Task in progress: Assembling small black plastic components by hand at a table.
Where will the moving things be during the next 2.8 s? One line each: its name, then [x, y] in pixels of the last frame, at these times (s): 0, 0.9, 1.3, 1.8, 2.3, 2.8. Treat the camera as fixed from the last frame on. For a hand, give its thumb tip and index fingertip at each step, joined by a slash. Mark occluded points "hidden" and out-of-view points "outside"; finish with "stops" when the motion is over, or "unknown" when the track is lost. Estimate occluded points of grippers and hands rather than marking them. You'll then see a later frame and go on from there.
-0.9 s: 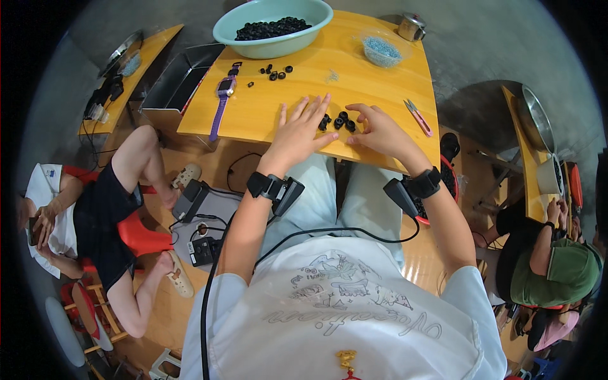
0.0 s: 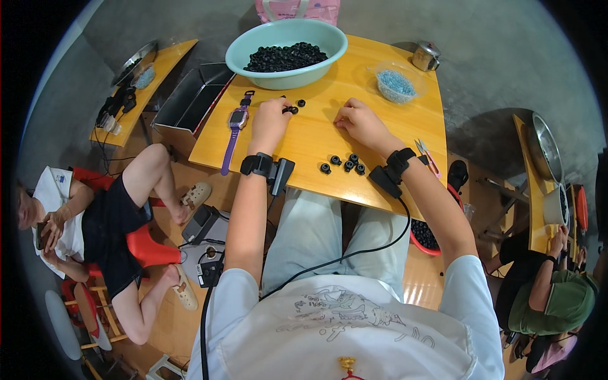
small black plastic cap pieces: [287, 109] [290, 104] [291, 100] [347, 190] [349, 195] [346, 204]
tiny translucent blue plastic insert: hidden hidden [359, 124] [374, 166] [387, 210] hidden
left hand: [290, 114]/[288, 106] [288, 109]/[287, 103] [285, 89]/[295, 98] [342, 171]/[355, 177] [341, 178]/[357, 182] [340, 181]/[354, 191]
right hand: [342, 125]/[338, 121] [346, 118]/[348, 115] [364, 132]/[364, 123] [357, 207]/[356, 199] [391, 211]/[389, 200] [390, 211]/[395, 225]

